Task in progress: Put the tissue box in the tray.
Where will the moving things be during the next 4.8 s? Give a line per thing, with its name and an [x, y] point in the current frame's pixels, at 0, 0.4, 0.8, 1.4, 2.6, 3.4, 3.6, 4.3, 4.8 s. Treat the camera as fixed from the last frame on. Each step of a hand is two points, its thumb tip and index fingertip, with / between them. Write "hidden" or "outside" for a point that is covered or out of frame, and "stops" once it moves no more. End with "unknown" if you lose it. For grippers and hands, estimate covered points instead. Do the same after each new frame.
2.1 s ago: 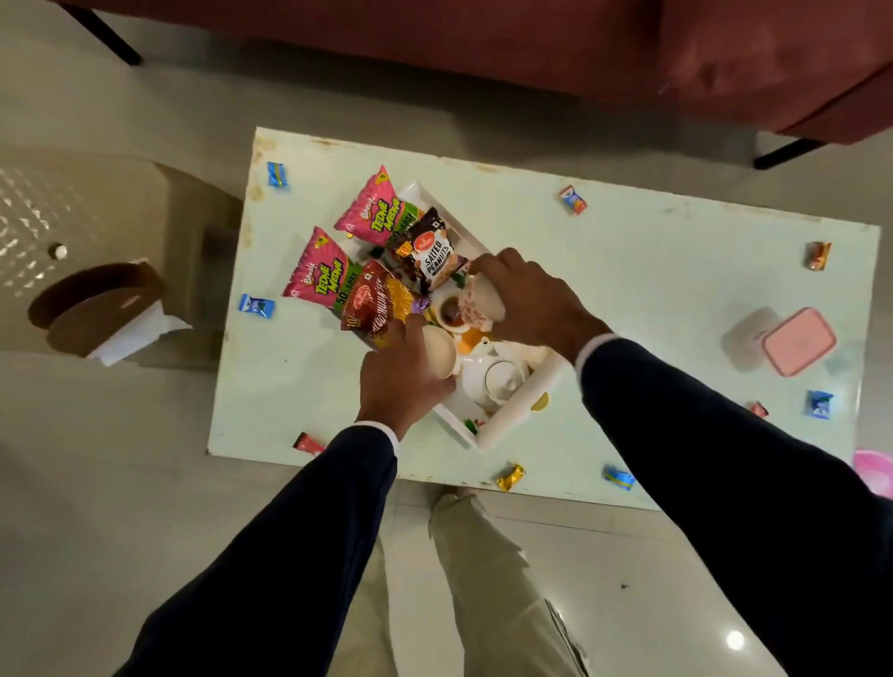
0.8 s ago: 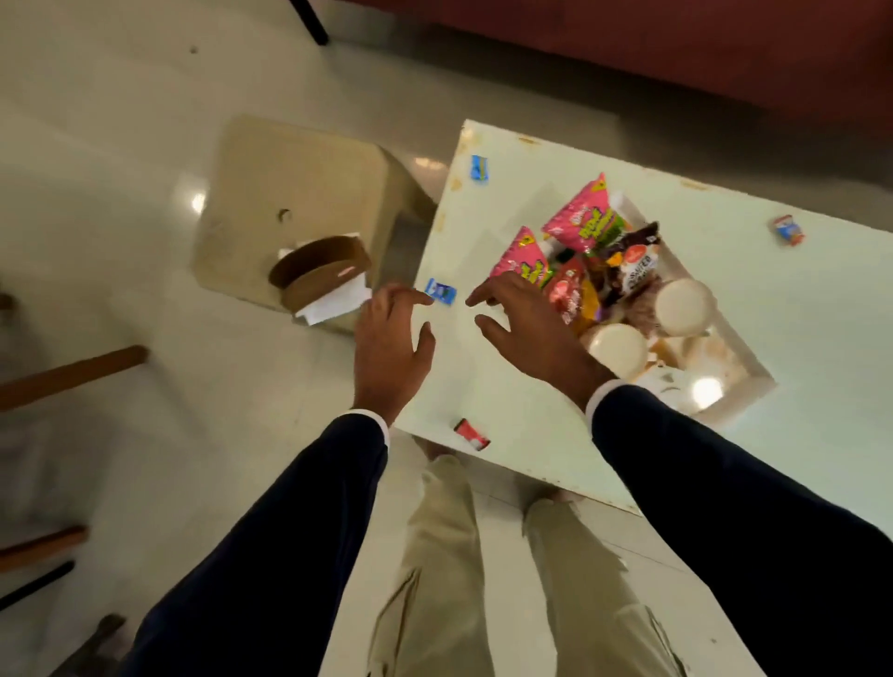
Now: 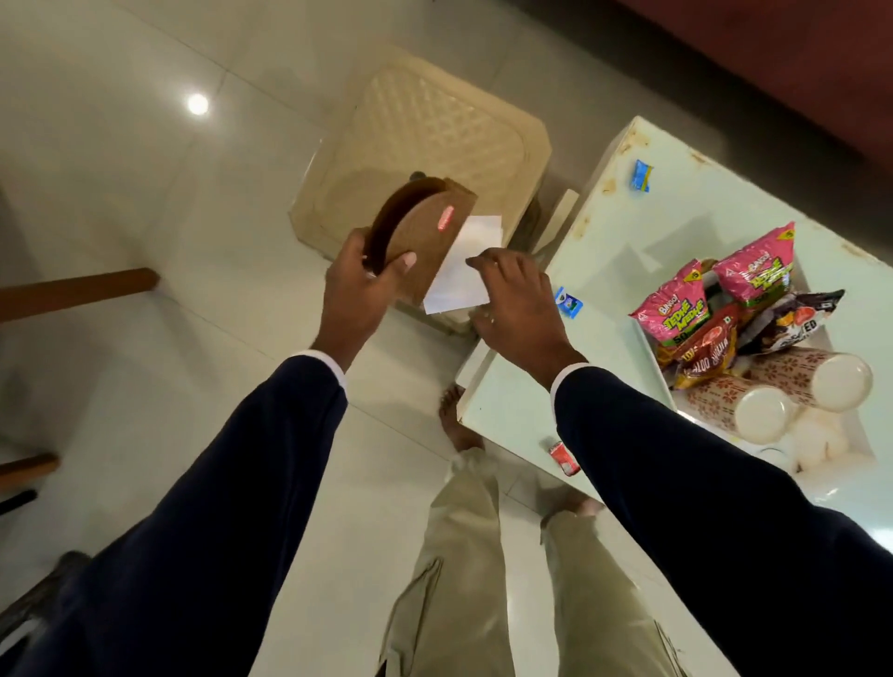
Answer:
brown tissue holder: [420, 235] [319, 299] [365, 317] [376, 321] [740, 473] [809, 506] [793, 502] [775, 475] [776, 461]
white tissues: [463, 265] [453, 268] [453, 274] [453, 243] [861, 456] [875, 499] [858, 502] [811, 469] [818, 467]
left hand: [410, 255]/[388, 240] [317, 322]/[304, 320] [359, 337]/[345, 328] [370, 341]/[352, 329] [754, 489]/[785, 448] [831, 519]/[843, 466] [839, 529]/[825, 470] [775, 505]/[782, 446] [653, 508]/[677, 493]
right hand: [480, 313]/[476, 263] [482, 316]/[461, 277] [480, 310]/[460, 280] [472, 248]/[467, 247] outside/[880, 433] [881, 567]/outside [875, 542]/outside [859, 490]/[850, 447] [784, 569]/[790, 541]

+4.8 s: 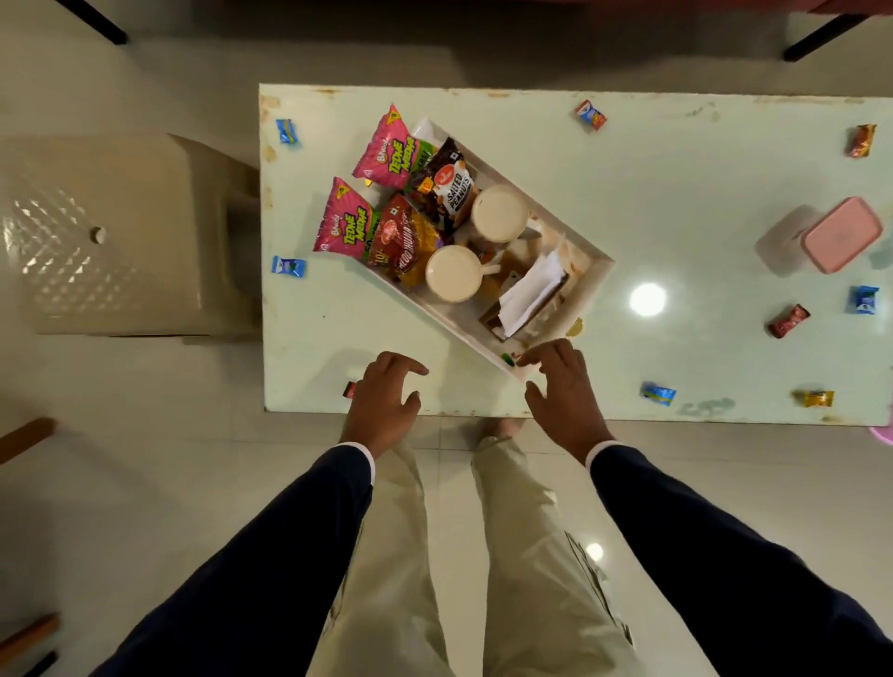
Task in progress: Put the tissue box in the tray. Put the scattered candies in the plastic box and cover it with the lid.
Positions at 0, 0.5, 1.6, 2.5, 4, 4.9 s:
clear plastic box: [833, 237] [833, 237] [838, 238] [696, 335] [668, 288] [652, 285]
pink lid: [841, 233] [841, 233] [823, 233] [683, 331] [767, 253] [767, 253]
left hand: [412, 398]/[425, 375] [403, 381]/[420, 360] [721, 324]/[747, 308] [679, 283]/[703, 302] [672, 292]/[655, 270] [556, 418]/[549, 393]
right hand: [535, 390]/[526, 364] [502, 408]/[494, 391] [792, 275]/[876, 205] [718, 389]/[719, 291] [716, 300]/[707, 281] [651, 414]/[658, 389]

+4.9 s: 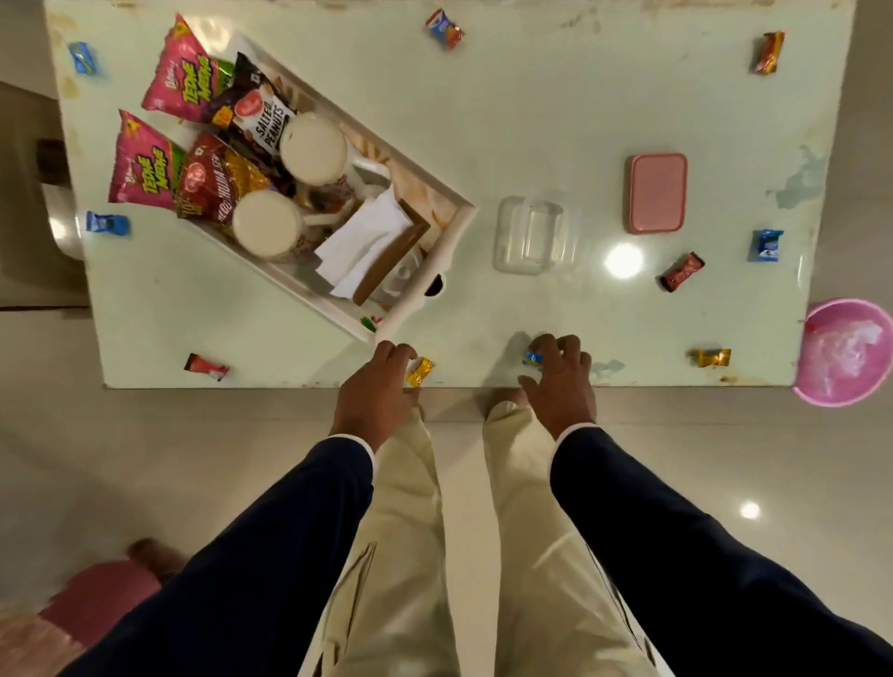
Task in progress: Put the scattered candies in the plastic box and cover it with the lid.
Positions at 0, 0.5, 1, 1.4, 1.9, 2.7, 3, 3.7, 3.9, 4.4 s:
blue candy: [107, 223] [107, 223] [107, 223] [107, 223] [107, 223] [124, 255] [131, 267] [523, 220] [559, 227] [561, 251]
red candy: [207, 367] [207, 367] [207, 367] [207, 367] [207, 367] [143, 346] [111, 335] [389, 227] [498, 227] [555, 220]
gold candy: [420, 371] [444, 359] [545, 234] [533, 246] [533, 246] [533, 246] [533, 246] [533, 246] [533, 246] hidden
blue candy: [533, 357] [555, 308] [574, 215] [542, 219] stops
left hand: [416, 388]/[410, 360] [449, 365]/[441, 355] [548, 221]/[540, 223] [494, 260]/[504, 255] [253, 367]/[247, 350] [137, 342]/[130, 346] [105, 331]/[105, 341] [396, 235]/[386, 213] [495, 234]/[495, 221] [563, 230]/[542, 234]
right hand: [526, 380]/[536, 352] [537, 312]/[553, 303] [575, 229]/[573, 210] [582, 252]/[571, 243] [309, 325]/[288, 326] [97, 241]/[62, 217] [131, 267]/[122, 261] [527, 232]/[536, 221] [573, 241]/[585, 235] [621, 268]/[619, 274]

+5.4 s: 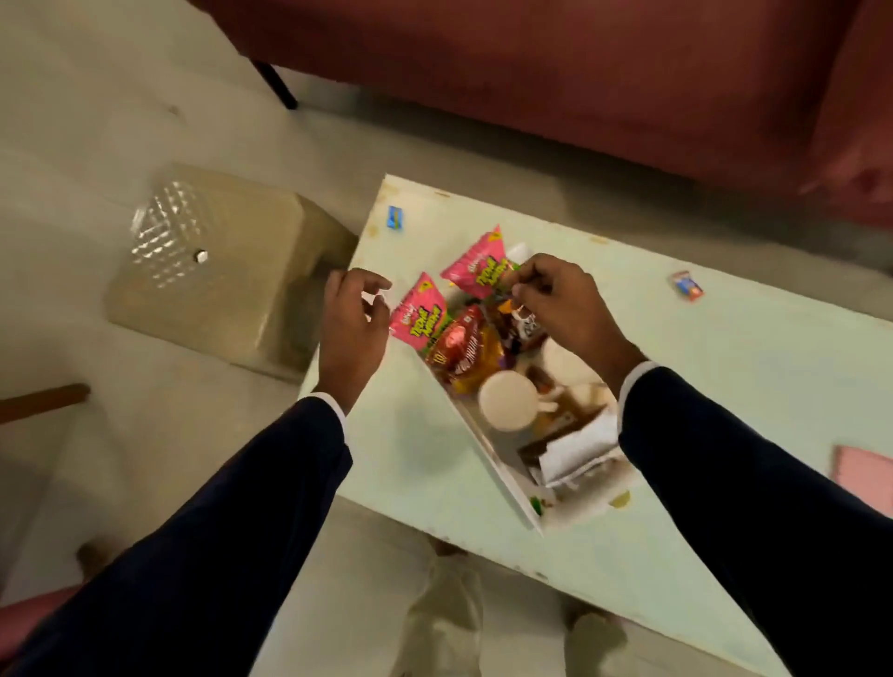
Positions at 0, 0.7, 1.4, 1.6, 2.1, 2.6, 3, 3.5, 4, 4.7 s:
light blue candy: [395, 218] [445, 256] [525, 317] [620, 358] [775, 504] hidden hidden hidden hidden hidden
blue and orange candy: [687, 286] [687, 286] [678, 288] [680, 327] [832, 540] hidden hidden hidden hidden hidden
red candy: [885, 579] [885, 579] [885, 579] [885, 579] [885, 579] [885, 579] [885, 579] [886, 578] [789, 516] [754, 499]
gold candy: outside outside outside outside outside outside outside [858, 664] [825, 580] [751, 496]
left hand: [372, 304]/[385, 288] [389, 235]/[399, 221] [548, 321]/[553, 307] [641, 361]/[658, 350] [770, 518]/[785, 504] [774, 515]/[799, 518] [877, 626]/[890, 600] [888, 589]/[878, 568] [797, 538]/[783, 529] [762, 499]/[737, 474]
right hand: [520, 295]/[510, 291] [544, 254]/[534, 250] [680, 303]/[681, 285] [690, 333]/[684, 330] [840, 553]/[855, 548] [853, 591]/[851, 578] outside outside [857, 595]/[864, 597] [795, 513]/[798, 498]

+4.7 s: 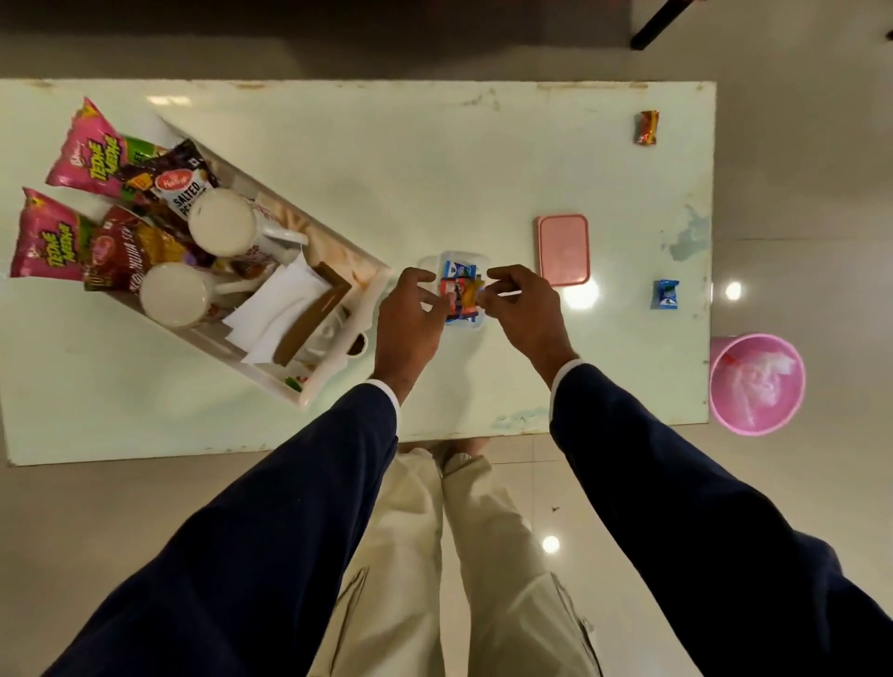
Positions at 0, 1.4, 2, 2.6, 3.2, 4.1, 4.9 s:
pink lid: [562, 248] [562, 248] [562, 248] [562, 248] [562, 248] [554, 244] [467, 287]
orange-brown candy: [647, 127] [647, 127] [626, 216] [460, 293] [450, 299] [450, 299] hidden
blue candy: [666, 293] [668, 296] [665, 293] [529, 272] [540, 279] hidden hidden
left hand: [451, 292]/[433, 278] [665, 161]/[678, 115] [642, 227]/[639, 217] [453, 301]/[448, 300] [430, 297]/[421, 278] [457, 303]/[427, 273] [445, 287]/[433, 268]
right hand: [484, 293]/[490, 279] [677, 293]/[670, 284] [662, 294]/[672, 291] [538, 279]/[544, 272] [522, 276]/[519, 267] [560, 254]/[555, 242] [494, 287]/[498, 321]

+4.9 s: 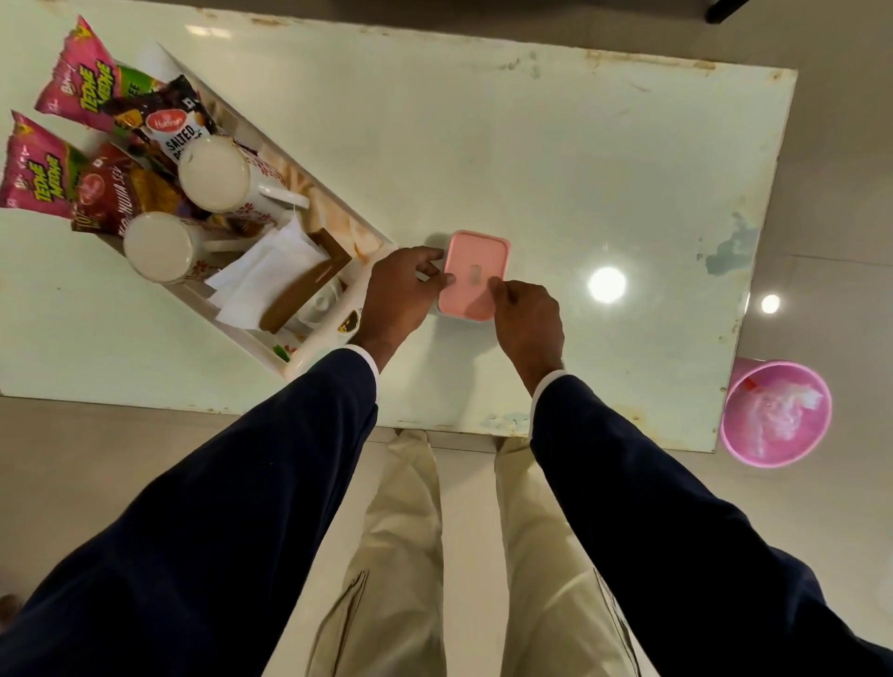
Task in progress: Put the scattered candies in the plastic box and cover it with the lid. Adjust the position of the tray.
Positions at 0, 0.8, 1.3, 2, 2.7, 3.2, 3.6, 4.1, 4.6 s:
white serving tray: [226, 216] [226, 216] [226, 216] [226, 216] [245, 222] [251, 227] [252, 238] stops
left hand: [449, 272]/[439, 250] [444, 294]/[452, 221] [442, 296]/[457, 215] [323, 261]/[327, 236] [59, 143]/[63, 112] [73, 161]/[72, 151] [93, 223]/[83, 212] [49, 179]/[8, 135] [291, 319]/[296, 236]
right hand: [502, 279]/[500, 317] [476, 333]/[502, 234] [471, 320]/[504, 229] [396, 313]/[422, 238] [333, 323]/[376, 305] [354, 299]/[381, 272] [381, 267]/[398, 240] [378, 262]/[398, 231] [426, 298]/[503, 273]

